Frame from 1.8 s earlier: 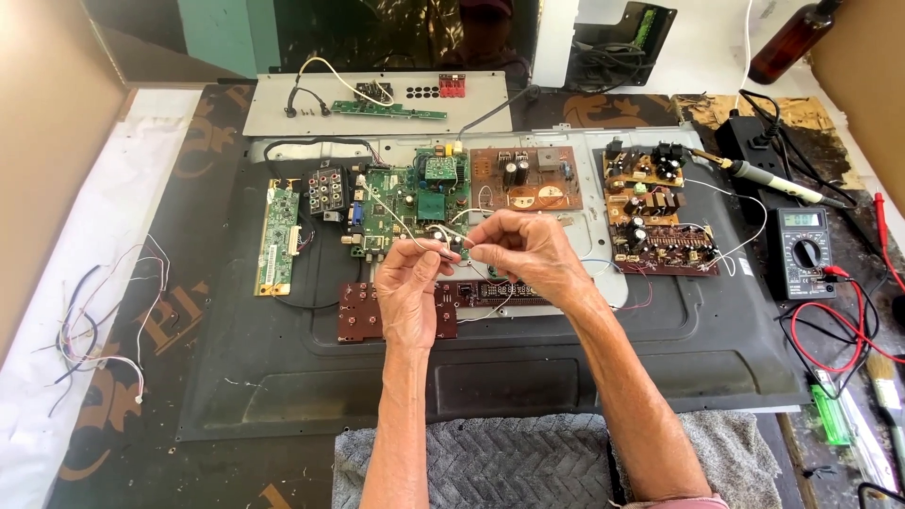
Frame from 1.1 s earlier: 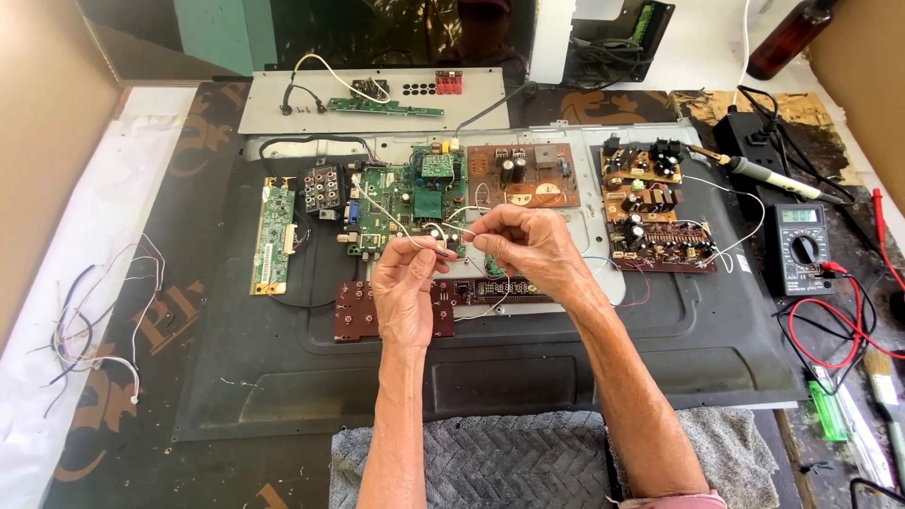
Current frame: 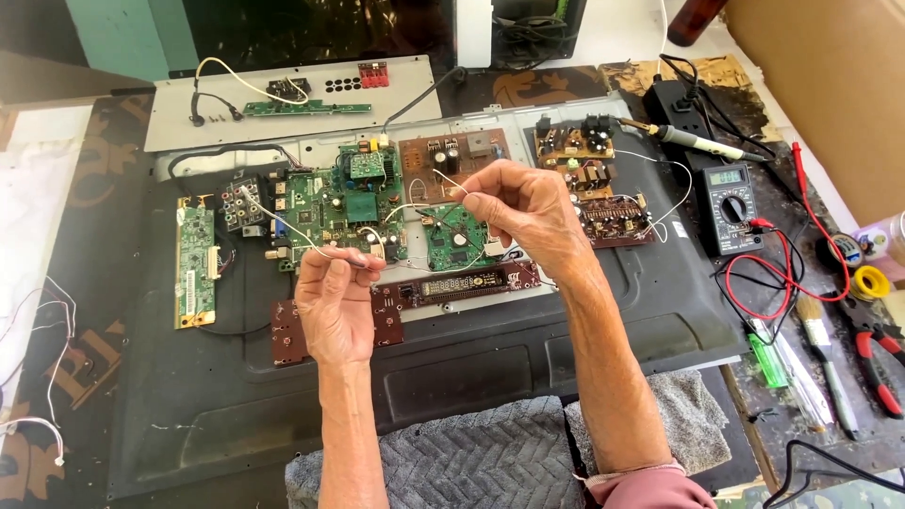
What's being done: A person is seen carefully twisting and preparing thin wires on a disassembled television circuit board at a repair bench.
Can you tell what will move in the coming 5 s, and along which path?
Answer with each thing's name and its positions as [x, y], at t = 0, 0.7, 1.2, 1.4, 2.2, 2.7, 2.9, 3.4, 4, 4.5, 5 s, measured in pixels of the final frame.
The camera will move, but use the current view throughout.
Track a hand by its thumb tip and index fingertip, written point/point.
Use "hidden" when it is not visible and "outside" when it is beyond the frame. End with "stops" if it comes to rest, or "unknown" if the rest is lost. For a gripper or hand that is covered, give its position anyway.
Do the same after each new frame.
short white wire: [464, 189] [456, 347] [458, 425] [456, 405] stops
thin cable with white connector: [339, 259] [339, 259] [344, 256] [339, 255] [385, 250] [374, 263] [376, 265] [399, 259] [519, 181] [534, 168] [419, 226]
left hand: [340, 260]/[342, 256] [338, 259]/[341, 255] [349, 259]/[351, 256] [348, 259]/[348, 255] [427, 273]/[417, 265] [369, 259]/[373, 251] [370, 258]/[372, 254] [333, 258]/[345, 251] [351, 254]/[358, 246] [371, 254]/[378, 249] [390, 257]/[395, 244]
right hand: [459, 199]/[461, 197] [427, 321]/[424, 314] [415, 399]/[410, 396] [407, 369]/[399, 361] [389, 250]/[387, 248] [389, 276]/[392, 280] [389, 275]/[396, 279] [402, 259]/[404, 259] [511, 156]/[515, 158] [543, 140]/[540, 143] [432, 234]/[430, 235]

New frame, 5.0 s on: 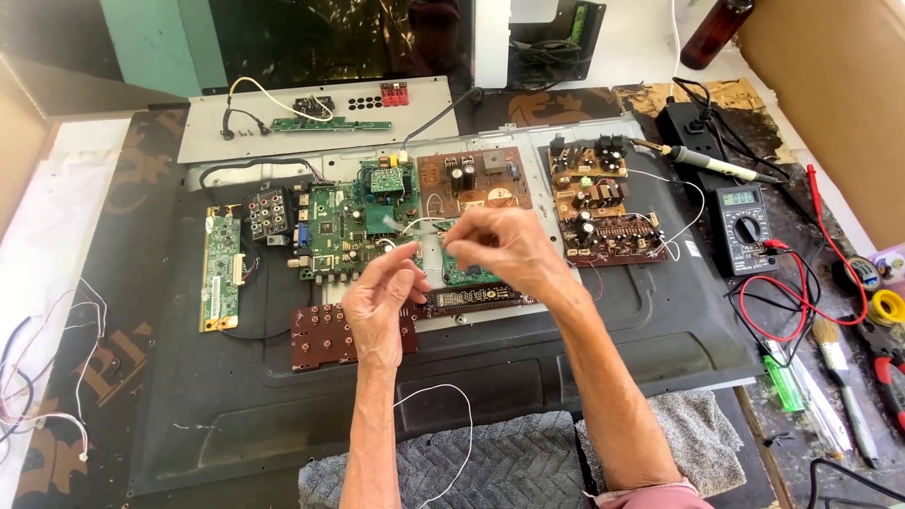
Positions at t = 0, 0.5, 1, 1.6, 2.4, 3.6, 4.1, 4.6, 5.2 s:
thin cable with white connector: [438, 238] [416, 267] [412, 277] [405, 280] [383, 271] [382, 285] [385, 282] stops
left hand: [409, 267]/[414, 254] [388, 263]/[405, 258] [390, 262]/[402, 247] [393, 262]/[403, 247] [343, 269]/[354, 267] [348, 268]/[357, 262] [355, 266]/[366, 260] stops
right hand: [451, 245]/[448, 246] [459, 228]/[460, 224] [458, 236]/[457, 233] [467, 223]/[468, 219] [436, 267]/[422, 256] [463, 281]/[464, 281] [462, 291]/[469, 289] [465, 280]/[470, 282] [461, 282]/[473, 286]

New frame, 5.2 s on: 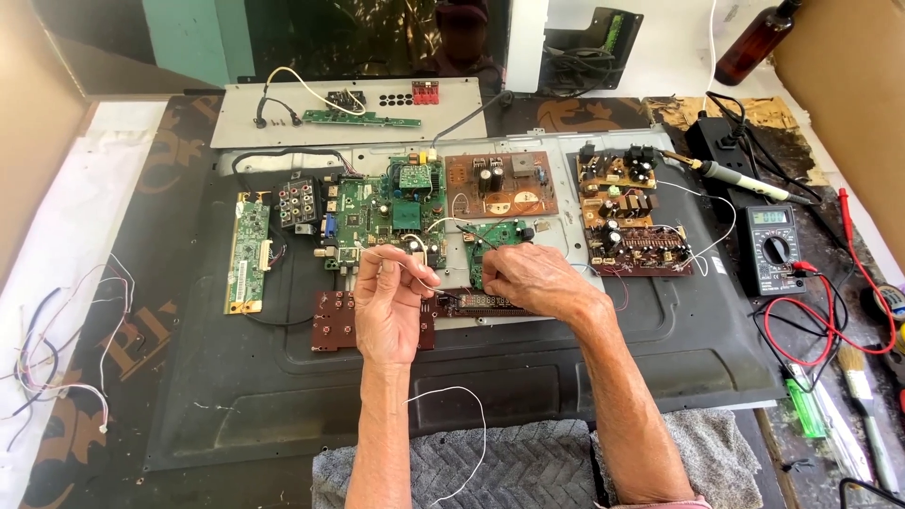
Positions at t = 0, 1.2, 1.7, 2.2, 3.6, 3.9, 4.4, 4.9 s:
thin cable with white connector: [413, 274] [391, 271] [387, 270] [392, 272] [397, 267] [395, 267] [399, 270] [404, 272]
left hand: [387, 260]/[398, 255] [349, 266]/[353, 258] [341, 268]/[344, 260] [351, 266]/[355, 260] [368, 263]/[374, 257] [368, 263]/[375, 257] stops
right hand: [486, 284]/[497, 288] [505, 266]/[503, 264] [489, 290]/[493, 289] [493, 273]/[495, 274] [493, 210]/[483, 203] [469, 207]/[462, 196] [507, 161]/[499, 152] [526, 177]/[516, 154]

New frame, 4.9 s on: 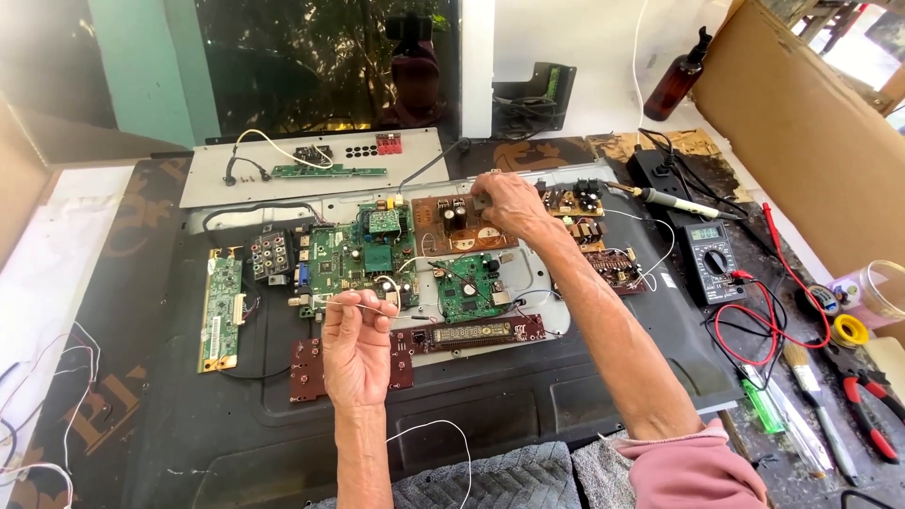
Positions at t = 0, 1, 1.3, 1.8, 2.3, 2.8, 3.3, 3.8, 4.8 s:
thin cable with white connector: [378, 311] [380, 310] [384, 308] [384, 299] [371, 291] [384, 296] [429, 300] [443, 289] [477, 230]
left hand: [349, 306]/[355, 300] [355, 305]/[361, 299] [368, 305]/[377, 297] [371, 299]/[379, 289] [348, 302]/[355, 289] [360, 299]/[371, 290] [430, 303]/[428, 292] [434, 306]/[440, 303] [420, 246]/[430, 243]
right hand: [487, 213]/[475, 194] [466, 214]/[465, 212] [417, 265]/[417, 266] [447, 260]/[450, 262] [449, 261]/[451, 256] [446, 277]/[444, 264] [446, 278]/[449, 276] [454, 279]/[444, 280] [509, 204]/[510, 205]

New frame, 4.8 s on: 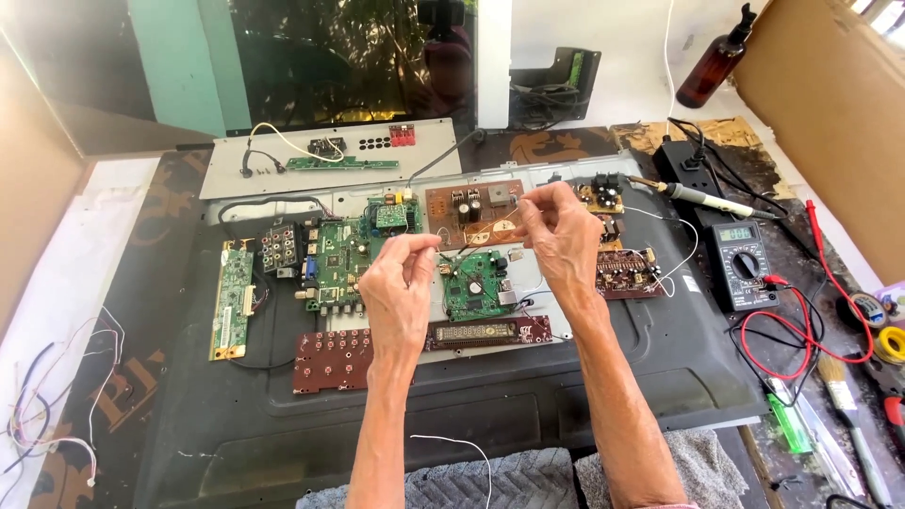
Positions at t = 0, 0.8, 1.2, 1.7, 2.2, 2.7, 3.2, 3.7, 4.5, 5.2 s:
thin cable with white connector: [488, 230] [506, 215] [475, 246] [469, 252] [466, 253] [456, 256] [441, 255] [416, 252] [396, 248] [379, 244]
left hand: [427, 246]/[437, 243] [439, 261]/[446, 252] [473, 262]/[473, 247] [467, 260]/[465, 253] [469, 261]/[464, 253] [457, 259]/[457, 256] [470, 279]/[473, 274] [424, 252]/[426, 248] [405, 247]/[409, 243] [394, 246]/[396, 241]
right hand: [522, 203]/[524, 204] [562, 185]/[556, 189] [480, 238]/[483, 235] [467, 251]/[469, 246] [462, 252]/[469, 242] [459, 250]/[450, 244] [475, 234]/[468, 237] [453, 273]/[451, 257] [470, 317]/[464, 312] [498, 237]/[490, 237]

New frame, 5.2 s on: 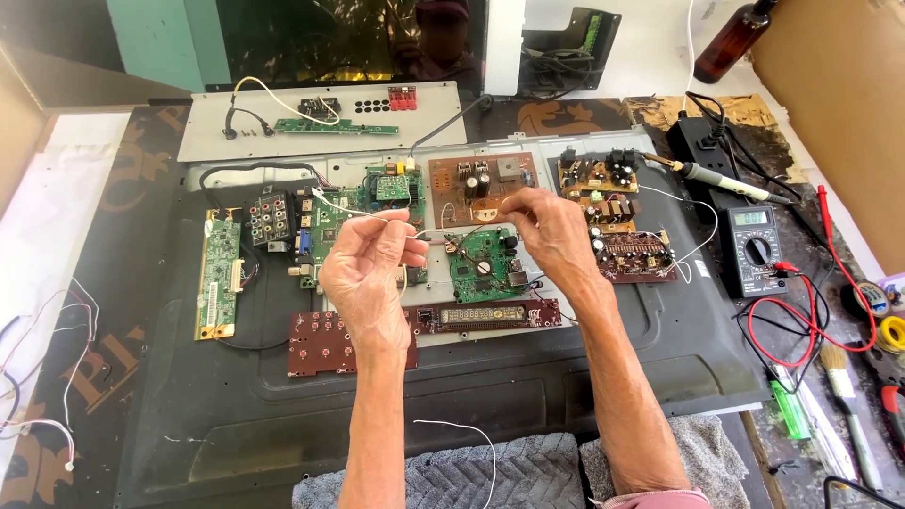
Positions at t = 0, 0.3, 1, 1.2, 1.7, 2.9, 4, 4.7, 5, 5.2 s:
thin cable with white connector: [385, 218] [378, 221] [378, 221] [382, 219] [386, 219] [399, 222] [406, 223] [382, 221] [392, 221] [394, 220]
left hand: [402, 220]/[403, 215] [397, 222]/[398, 217] [394, 223]/[396, 218] [398, 222]/[399, 217] [404, 221]/[405, 216] [414, 221]/[415, 215] [412, 215]/[432, 230] [392, 215]/[415, 221] [403, 217]/[424, 224] [406, 217]/[427, 224]
right hand: [506, 214]/[498, 213] [529, 209]/[515, 206] [475, 250]/[465, 253] [469, 252]/[459, 254] [468, 246]/[457, 246] [462, 266]/[457, 266] [455, 240]/[468, 268] [461, 281]/[466, 277] [461, 269]/[465, 267] [457, 265]/[464, 267]

